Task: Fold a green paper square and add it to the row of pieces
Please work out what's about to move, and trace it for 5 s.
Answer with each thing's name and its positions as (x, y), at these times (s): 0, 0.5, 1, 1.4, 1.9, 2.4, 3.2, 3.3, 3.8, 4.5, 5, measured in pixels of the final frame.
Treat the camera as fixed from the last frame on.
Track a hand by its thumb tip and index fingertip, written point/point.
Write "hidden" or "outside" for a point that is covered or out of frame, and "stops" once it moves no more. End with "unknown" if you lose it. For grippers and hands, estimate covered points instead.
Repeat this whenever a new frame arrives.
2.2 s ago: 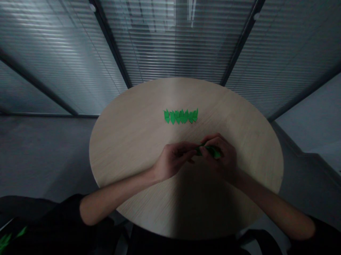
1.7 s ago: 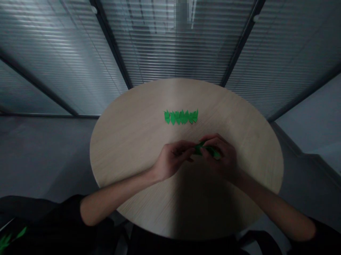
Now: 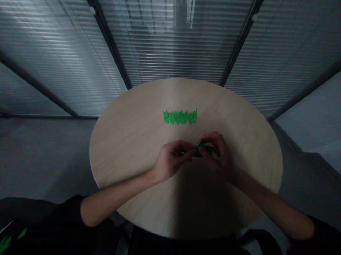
partly folded green paper: (201, 150) (200, 150) (198, 151) (196, 151) (194, 151) (195, 151) (199, 149) stops
left hand: (196, 152)/(195, 150) (194, 153)/(193, 150) (192, 151)/(193, 145) (192, 153)/(193, 145) (191, 154)/(192, 145) (193, 154)/(192, 143) (192, 151)/(190, 147) (193, 151)/(192, 147) (192, 150)/(196, 144) (192, 150)/(195, 142) (194, 150)/(194, 146)
right hand: (201, 149)/(202, 142) (201, 150)/(201, 144) (199, 160)/(200, 144) (199, 146)/(196, 146) (198, 148)/(195, 148) (200, 146)/(196, 146) (196, 155)/(197, 148) (198, 151)/(199, 149) (202, 146)/(204, 146) (202, 146)/(204, 146) (198, 150)/(200, 148)

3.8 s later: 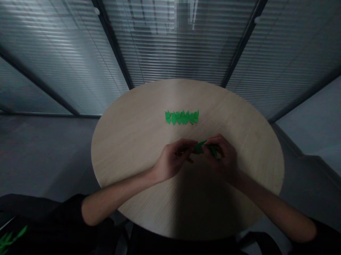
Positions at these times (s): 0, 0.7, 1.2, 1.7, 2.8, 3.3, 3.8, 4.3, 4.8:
partly folded green paper: (202, 148) (202, 148) (200, 149) (195, 148) (188, 149) (187, 147) (185, 147) (182, 148) (181, 148)
left hand: (194, 150)/(197, 144) (194, 151)/(197, 143) (196, 151)/(195, 147) (191, 150)/(192, 143) (194, 154)/(194, 150) (195, 152)/(193, 149) (195, 151)/(194, 148) (193, 150)/(190, 146) (192, 148)/(189, 145)
right hand: (204, 147)/(206, 147) (204, 147)/(206, 147) (199, 150)/(201, 149) (200, 153)/(200, 148) (201, 153)/(197, 151) (200, 150)/(200, 151) (201, 149)/(200, 151) (197, 152)/(198, 150) (198, 150)/(197, 149)

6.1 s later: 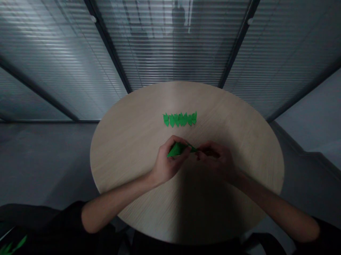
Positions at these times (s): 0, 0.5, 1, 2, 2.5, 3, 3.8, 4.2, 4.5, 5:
partly folded green paper: (178, 149) (179, 151) (179, 151) (182, 153) (183, 153) (185, 154) (187, 154) (188, 154) (191, 155) (194, 154)
left hand: (189, 149)/(186, 147) (191, 150)/(186, 149) (190, 150)/(185, 149) (191, 155)/(187, 152) (190, 156)/(187, 151) (190, 157)/(189, 150) (190, 160)/(190, 145) (191, 162)/(193, 145) (192, 164)/(197, 141) (195, 165)/(199, 141)

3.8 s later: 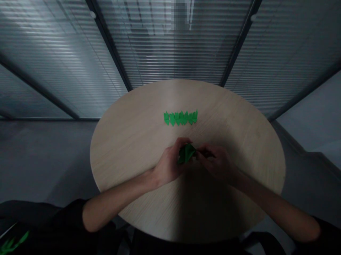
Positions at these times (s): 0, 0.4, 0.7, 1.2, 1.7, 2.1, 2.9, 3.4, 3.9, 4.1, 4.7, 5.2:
partly folded green paper: (187, 153) (188, 153) (191, 154) (194, 153) (192, 146) (195, 151) (195, 151) (194, 151) (197, 150) (199, 149) (198, 148) (196, 152)
left hand: (190, 159)/(190, 144) (191, 161)/(194, 144) (193, 163)/(197, 140) (195, 164)/(200, 140) (187, 151)/(187, 149) (192, 151)/(192, 153) (191, 153)/(193, 150) (191, 154)/(192, 152) (187, 159)/(191, 154) (192, 161)/(193, 154) (191, 155)/(196, 153) (192, 156)/(189, 150)
right hand: (195, 154)/(195, 157) (196, 153)/(192, 153) (196, 153)/(193, 151) (197, 152)/(194, 154) (198, 150)/(195, 156) (202, 153)/(196, 141) (196, 155)/(196, 147) (194, 157)/(197, 151) (198, 153)/(201, 153) (199, 152)/(202, 152) (198, 153)/(202, 144) (198, 155)/(199, 152)

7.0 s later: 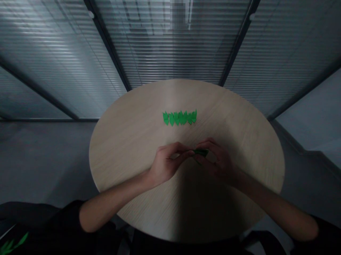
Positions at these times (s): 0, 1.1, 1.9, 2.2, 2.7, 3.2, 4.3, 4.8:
partly folded green paper: (199, 153) (197, 155) (195, 152) (195, 150) (194, 148) (196, 151) (196, 149) (198, 150)
left hand: (193, 154)/(192, 154) (191, 153)/(190, 157) (187, 147)/(185, 151) (188, 148)/(186, 148) (185, 145)/(184, 143) (188, 150)/(190, 148) (193, 156)/(192, 150) (191, 153)/(186, 154)
right hand: (195, 156)/(195, 153) (198, 153)/(196, 156) (200, 149)/(197, 152) (200, 148)/(199, 152) (193, 161)/(198, 138) (199, 155)/(196, 151) (200, 153)/(199, 152) (202, 149)/(202, 150)

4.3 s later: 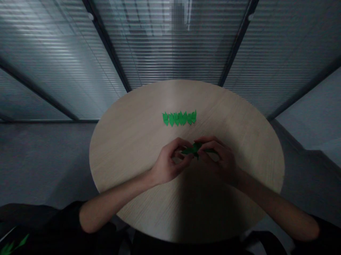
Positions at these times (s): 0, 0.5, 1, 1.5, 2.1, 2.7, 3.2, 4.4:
partly folded green paper: (196, 149) (198, 150) (199, 151) (200, 149) (201, 149) (202, 149) (202, 149) (204, 151)
right hand: (200, 153)/(199, 152) (201, 149)/(202, 150) (199, 152)/(200, 152) (202, 150)/(204, 151) (205, 150)/(207, 151) (206, 150)/(207, 152) stops

